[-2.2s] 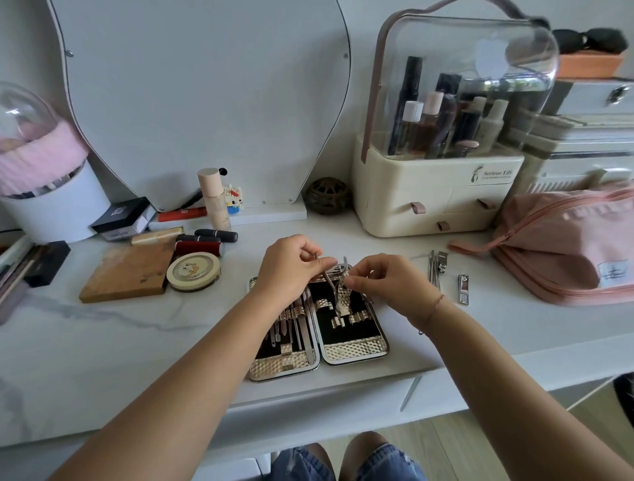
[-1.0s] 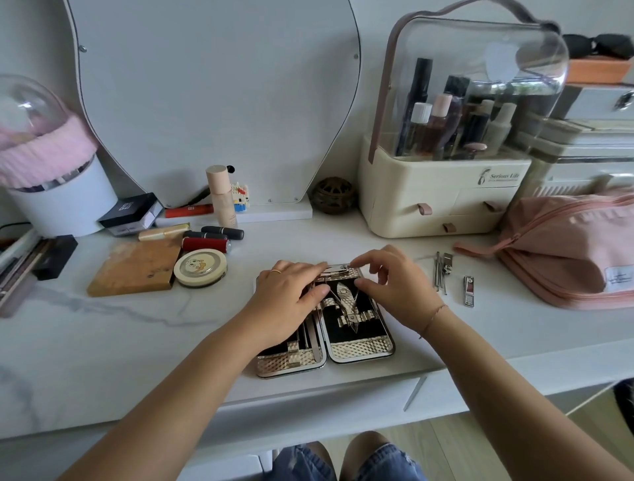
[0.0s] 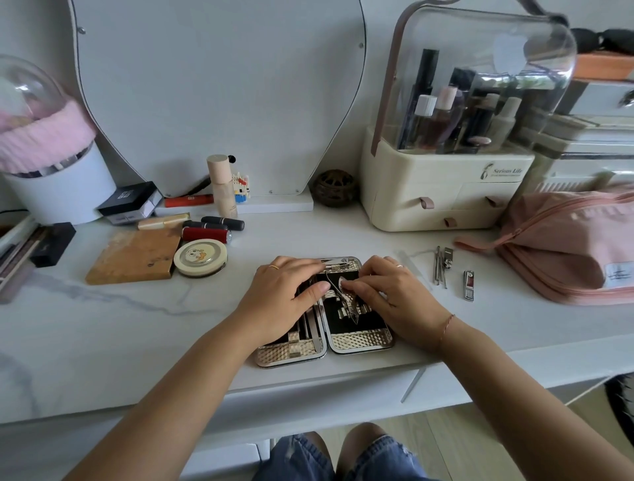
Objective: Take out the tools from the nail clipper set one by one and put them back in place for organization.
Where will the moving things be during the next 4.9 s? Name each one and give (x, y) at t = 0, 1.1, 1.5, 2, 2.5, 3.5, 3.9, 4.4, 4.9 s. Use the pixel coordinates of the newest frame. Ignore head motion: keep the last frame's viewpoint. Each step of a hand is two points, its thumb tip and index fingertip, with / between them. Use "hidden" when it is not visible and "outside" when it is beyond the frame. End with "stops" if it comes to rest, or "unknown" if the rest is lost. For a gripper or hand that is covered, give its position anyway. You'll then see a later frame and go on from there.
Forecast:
flat translucent nail file: hidden (407, 266) (361, 248) (319, 257) (322, 280) (332, 307) (332, 307) (332, 307) hidden
large silver nail clipper: (469, 286) (469, 286) (469, 286) (469, 286) (469, 286) (469, 286) (469, 287) (458, 285) (283, 303)
left hand: (328, 280)/(328, 260) (284, 292)/(283, 262) (282, 289)/(280, 260) (283, 286)/(279, 261) (287, 292)/(279, 264) (286, 296)/(281, 265) (289, 290)/(282, 265) (280, 286)/(280, 263) (289, 311)/(292, 277)
right hand: (352, 278)/(346, 288) (403, 265)/(419, 276) (359, 264)/(355, 231) (318, 264)/(308, 238) (316, 262)/(310, 255) (355, 254)/(355, 248) (461, 277)/(470, 272) (448, 275)/(460, 267) (278, 294)/(276, 275)

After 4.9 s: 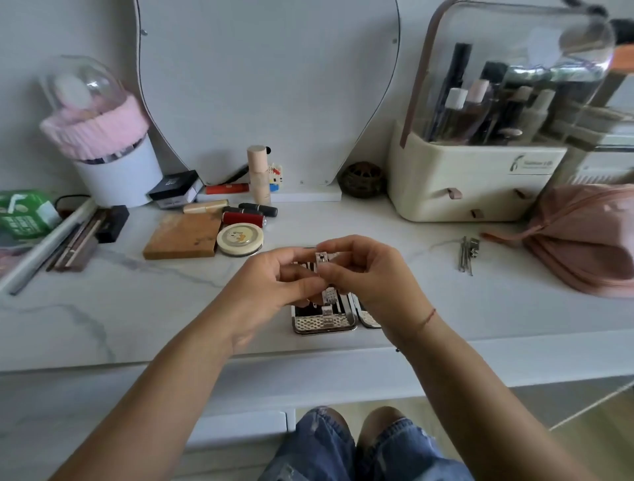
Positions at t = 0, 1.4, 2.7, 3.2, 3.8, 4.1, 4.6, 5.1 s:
large silver nail clipper: (324, 273) (305, 270) (285, 310) (286, 308) (290, 304) (306, 306) (325, 301) (326, 312)
left hand: (327, 283)/(328, 254) (306, 267)/(303, 260) (276, 307)/(285, 301) (278, 303)/(281, 296) (284, 301)/(288, 294) (305, 299)/(307, 289) (330, 309)/(328, 293) (324, 313)/(322, 300)
right hand: (318, 267)/(316, 250) (306, 268)/(309, 253) (342, 299)/(338, 286) (343, 299)/(339, 287) (342, 301)/(338, 289) (341, 297)/(339, 288) (346, 291)/(338, 287) (342, 307)/(339, 299)

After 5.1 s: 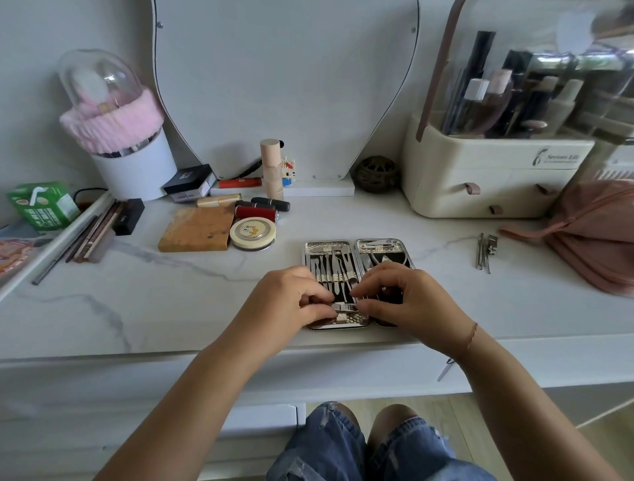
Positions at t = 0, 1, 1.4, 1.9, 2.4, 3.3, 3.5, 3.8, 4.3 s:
slanted silver nail clipper: (492, 245) (494, 242) (507, 231) (351, 264) (346, 271) (373, 305) (373, 308) (371, 310) (368, 312)
left hand: (337, 309)/(335, 295) (347, 308)/(340, 284) (344, 306)/(340, 282) (344, 274)/(348, 265) (337, 288)/(344, 274) (339, 322)/(338, 290) (338, 321)/(337, 291) (338, 323)/(338, 293) (337, 327)/(338, 294)
right hand: (356, 303)/(353, 295) (480, 236)/(491, 245) (510, 232)/(512, 239) (355, 274)/(360, 277) (347, 271)/(343, 264) (385, 304)/(388, 307) (387, 308)/(388, 312) (388, 310)/(389, 314) (376, 308)/(383, 307)

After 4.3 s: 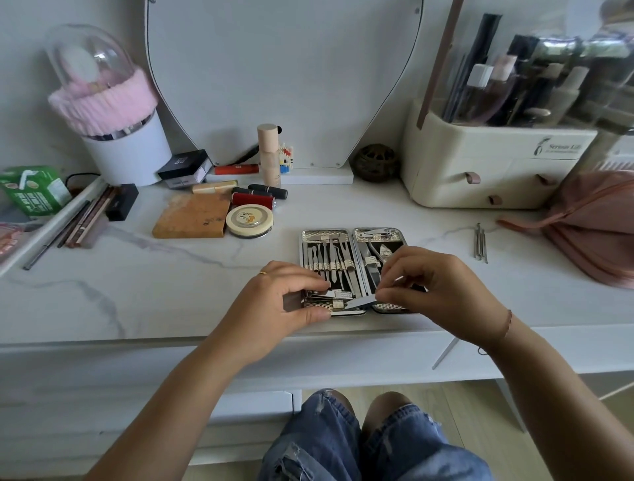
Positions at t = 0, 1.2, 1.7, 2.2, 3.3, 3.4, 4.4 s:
slanted silver nail clipper: (367, 299) (355, 298) (357, 297) (349, 300) (337, 304) stops
left hand: (334, 314)/(336, 282) (333, 314)/(334, 282) (333, 314)/(334, 283) (335, 314)/(333, 282) (327, 313)/(326, 299) (328, 316)/(326, 303) (350, 250)/(349, 250)
right hand: (374, 295)/(380, 295) (363, 293)/(362, 293) (370, 281)/(359, 277) (357, 288)/(358, 290) (347, 303)/(342, 295) (349, 301)/(342, 294) (479, 236)/(483, 244)

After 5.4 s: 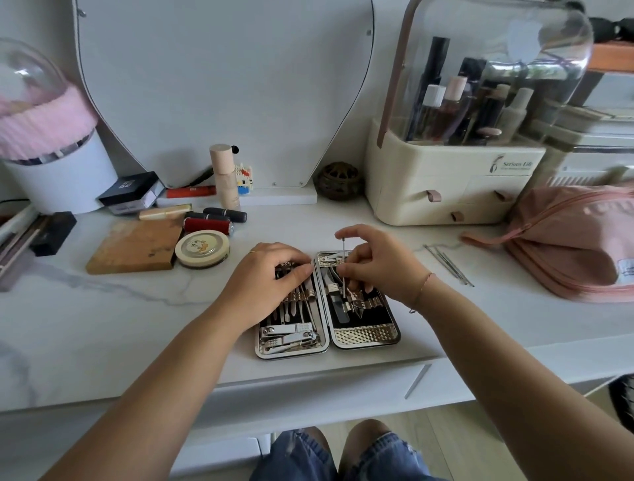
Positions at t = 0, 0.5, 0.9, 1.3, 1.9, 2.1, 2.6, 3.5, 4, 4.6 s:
thin metal manicure pick: (344, 268) (343, 288) (346, 300) stops
thin metal manicure pick: (453, 265) (453, 265) (453, 265) (453, 265) (456, 267) (450, 263) (407, 263) (375, 281) (377, 289) (376, 296)
right hand: (338, 269)/(334, 240) (339, 263)/(327, 259) (342, 270)/(325, 268) (346, 262)/(337, 259) (446, 264)/(452, 268) (449, 260)/(453, 268) (403, 258)/(400, 233) (365, 265)/(369, 256) (365, 262)/(369, 266) (357, 268)/(366, 271)

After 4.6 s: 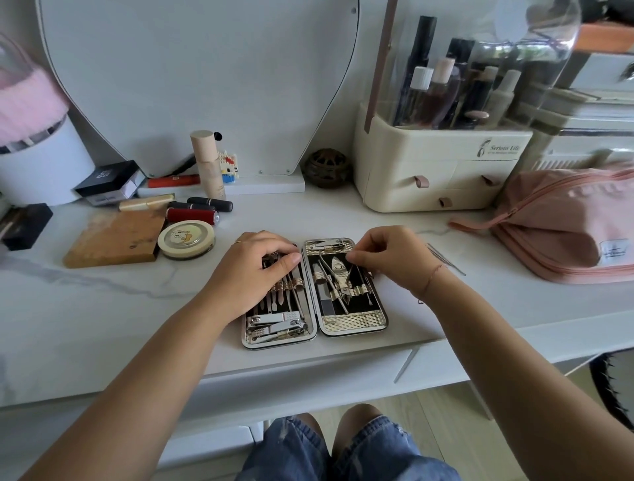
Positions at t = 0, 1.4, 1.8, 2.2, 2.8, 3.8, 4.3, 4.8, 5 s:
thin metal manicure pick: hidden (434, 241) (419, 232) (357, 259) (357, 273) (358, 271) (357, 279) (358, 285) (358, 285)
right hand: (345, 256)/(353, 259) (431, 238)/(438, 252) (417, 234)/(415, 232) (350, 248)/(357, 258) (348, 257)/(365, 267) (353, 248)/(365, 260) (356, 256)/(369, 274) (354, 273)/(358, 277) (351, 272)/(361, 271)

